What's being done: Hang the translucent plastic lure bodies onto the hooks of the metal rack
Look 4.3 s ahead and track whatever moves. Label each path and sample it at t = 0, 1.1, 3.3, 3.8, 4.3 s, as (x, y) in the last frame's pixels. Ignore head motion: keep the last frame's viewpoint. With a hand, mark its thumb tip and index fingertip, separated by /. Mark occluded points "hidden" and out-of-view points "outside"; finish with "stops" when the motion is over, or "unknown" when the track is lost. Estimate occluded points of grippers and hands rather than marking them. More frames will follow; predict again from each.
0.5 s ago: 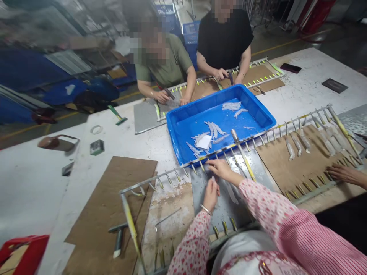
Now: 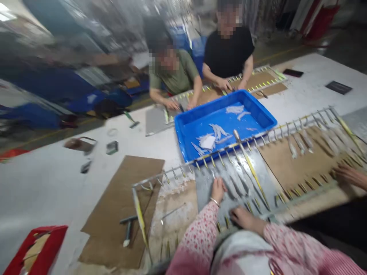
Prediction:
translucent plastic lure body: (221, 191) (230, 193) (221, 186) stops
left hand: (222, 177)/(222, 182) (227, 183)/(226, 186) (203, 147)/(193, 142) unknown

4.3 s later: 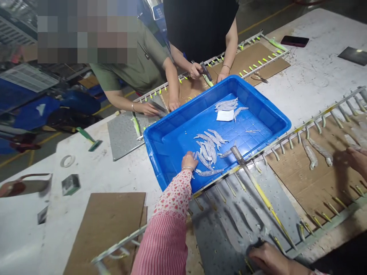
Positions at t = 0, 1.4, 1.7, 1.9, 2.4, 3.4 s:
translucent plastic lure body: hidden (228, 238) (229, 256) (232, 272) (230, 269) (207, 234)
bunch of translucent lure bodies: (193, 160) (211, 258) outside outside outside (206, 247)
left hand: (195, 160)/(192, 155) (209, 239)/(208, 217) (217, 249)/(224, 245) (220, 256)/(230, 261) (217, 263)/(218, 243) (207, 241)/(206, 227)
right hand: (253, 257)/(257, 267) (242, 231)/(230, 222) (245, 270)/(235, 256) outside outside/(240, 269) (200, 205)/(196, 202)

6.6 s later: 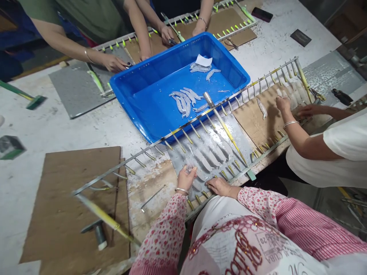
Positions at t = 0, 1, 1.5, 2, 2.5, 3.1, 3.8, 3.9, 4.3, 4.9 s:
translucent plastic lure body: hidden hidden hidden hidden (181, 175) (165, 176) (164, 178) (162, 176) (164, 177) (185, 177)
bunch of translucent lure bodies: (189, 171) (188, 171) (189, 172) (187, 169) (179, 185) (166, 172) (166, 169) (165, 170) (164, 171) (177, 172)
left hand: (197, 167)/(194, 169) (197, 168)/(194, 170) (197, 167)/(193, 170) (194, 165)/(190, 166) (169, 165)/(175, 167) (170, 165)/(174, 163) (172, 166)/(173, 163) (171, 165)/(172, 163) (172, 166)/(171, 162) (186, 167)/(184, 167)
right hand: (209, 187)/(206, 187) (209, 187)/(206, 187) (209, 187)/(206, 187) (209, 185)/(206, 184) (188, 183)/(188, 173) (167, 149)/(162, 149) (167, 150)/(162, 149) (167, 150)/(162, 149) (167, 150)/(161, 149) (205, 198)/(208, 195)

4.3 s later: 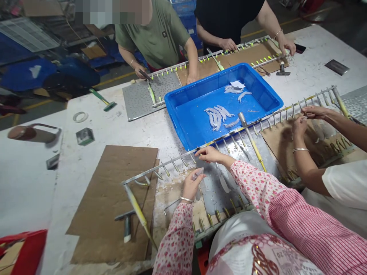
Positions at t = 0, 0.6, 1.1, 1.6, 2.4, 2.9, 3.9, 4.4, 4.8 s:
translucent plastic lure body: (202, 183) (214, 188) (219, 192) (223, 197) (222, 197) (210, 198) stops
translucent plastic lure body: hidden hidden hidden hidden hidden (208, 199) (202, 193) (199, 190) (199, 190)
bunch of translucent lure bodies: (196, 177) (204, 181) hidden hidden (209, 188) (206, 208) hidden hidden hidden
left hand: (203, 174)/(201, 170) (213, 178)/(210, 177) (214, 179)/(211, 179) (217, 186)/(214, 185) (218, 186)/(214, 185) (199, 182)/(202, 181) unknown
right hand: (200, 158)/(195, 156) (226, 214)/(229, 212) (226, 216)/(225, 215) (227, 211)/(223, 208) (227, 214)/(222, 211) (210, 205)/(209, 198) (194, 165)/(192, 165) stops

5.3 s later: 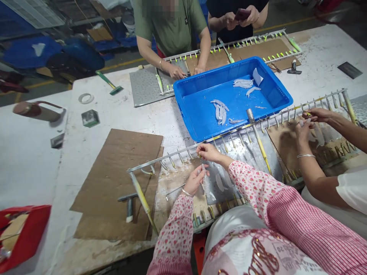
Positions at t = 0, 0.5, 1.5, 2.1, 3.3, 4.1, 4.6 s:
translucent plastic lure body: (205, 176) (209, 183) (212, 187) (210, 184) stops
bunch of translucent lure bodies: hidden hidden hidden (201, 187) (193, 180) (202, 189) (203, 192)
left hand: (206, 170)/(208, 167) (208, 172)/(206, 172) (211, 177)/(209, 177) (193, 170)/(195, 170) (194, 172)/(197, 169) (199, 173)/(200, 177) (201, 176)/(201, 178)
right hand: (200, 153)/(197, 153) (221, 208)/(224, 207) (218, 205)/(218, 205) (206, 196)/(204, 189) (188, 160)/(186, 159) (215, 214)/(218, 213) (213, 212)/(211, 211)

